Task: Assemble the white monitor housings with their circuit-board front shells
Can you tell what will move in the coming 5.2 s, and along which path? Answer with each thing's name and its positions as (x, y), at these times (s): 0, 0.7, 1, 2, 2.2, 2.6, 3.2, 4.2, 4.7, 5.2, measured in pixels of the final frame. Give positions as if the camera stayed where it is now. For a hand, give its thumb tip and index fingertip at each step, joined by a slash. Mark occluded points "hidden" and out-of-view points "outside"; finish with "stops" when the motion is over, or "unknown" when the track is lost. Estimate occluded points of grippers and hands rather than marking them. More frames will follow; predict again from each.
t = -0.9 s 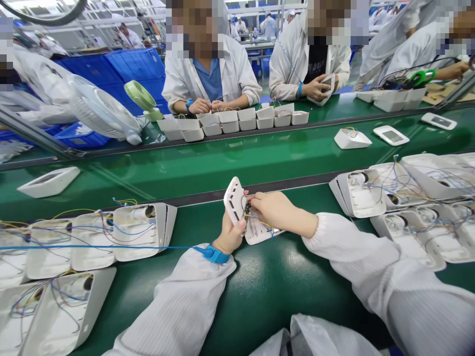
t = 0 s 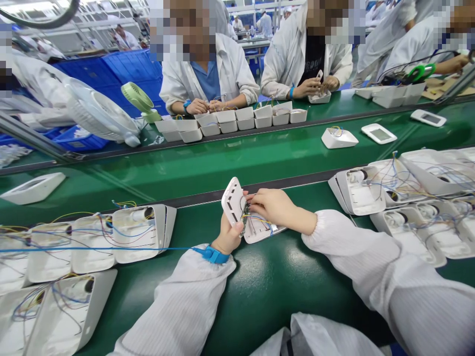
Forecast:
white front shell with display and circuit board: (233, 202) (237, 201) (241, 202) (240, 200) (241, 201) (241, 202) (252, 205) (269, 214) (269, 214) (258, 210)
white monitor housing with wires: (262, 226) (262, 226) (262, 226) (262, 226) (262, 226) (262, 226) (262, 226) (262, 226) (271, 221) (261, 216)
left hand: (242, 222)/(242, 193) (243, 220)/(246, 195) (246, 220)/(248, 195) (244, 220)/(248, 196) (245, 219)/(249, 196) (245, 220)/(249, 196) (262, 224)/(247, 191) (271, 243)/(271, 201) (273, 232)/(266, 197) (245, 200)/(248, 196)
right hand: (249, 207)/(247, 203) (251, 207)/(250, 208) (252, 208)/(251, 209) (261, 222)/(256, 218) (264, 219)/(262, 219) (262, 217)/(256, 220) (262, 209)/(260, 210) (264, 184)/(260, 186) (256, 186)/(255, 184) (255, 188)/(254, 188)

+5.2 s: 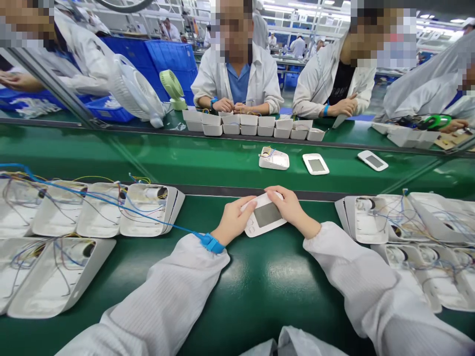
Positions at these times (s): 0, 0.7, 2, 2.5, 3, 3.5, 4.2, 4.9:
white front shell with display and circuit board: (265, 215) (268, 220) (252, 192) (247, 208) (251, 209) (259, 198) (265, 180) (271, 162)
white monitor housing with wires: (266, 221) (269, 215) (255, 197) (252, 200) (254, 201) (261, 189) (265, 174) (271, 158)
left hand: (255, 201)/(257, 199) (260, 211)/(265, 200) (238, 191)/(241, 183) (260, 207)/(250, 187) (259, 206)/(251, 191) (257, 204)/(245, 183) (263, 211)/(265, 208) (264, 214)/(264, 217)
right hand: (267, 193)/(264, 192) (268, 193)/(270, 198) (264, 200)/(262, 188) (260, 210)/(257, 193) (260, 208)/(258, 193) (268, 194)/(271, 185) unknown

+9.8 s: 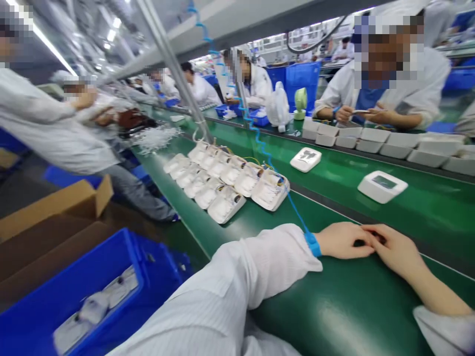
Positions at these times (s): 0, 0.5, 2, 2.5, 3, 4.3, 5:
left hand: (373, 252)/(370, 249) (373, 247)/(366, 246) (370, 240)/(373, 217) (374, 243)/(373, 238) (376, 245)/(376, 245) (372, 238)/(365, 241) (371, 245)/(364, 242)
right hand: (365, 234)/(360, 229) (372, 226)/(369, 224) (358, 220)/(359, 224) unknown

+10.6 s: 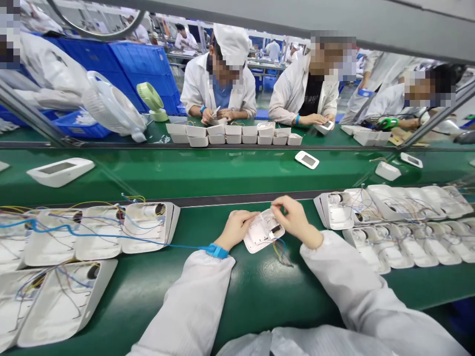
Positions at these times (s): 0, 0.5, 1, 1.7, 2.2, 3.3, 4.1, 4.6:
white front shell with display and circuit board: (307, 159) (301, 159) (290, 158) (242, 207) (235, 214) (238, 216) stops
left hand: (254, 217)/(260, 214) (253, 217)/(255, 217) (251, 215)/(253, 217) (242, 212)/(244, 203) (231, 213)/(245, 201) (245, 222)/(249, 207) (245, 224)/(251, 211) (250, 224)/(249, 213)
right hand: (274, 208)/(272, 206) (301, 170)/(304, 163) (282, 166)/(288, 160) (260, 198)/(255, 201) (271, 270)/(267, 253) (255, 207)/(256, 207) (255, 211)/(258, 210) (249, 214)/(251, 215)

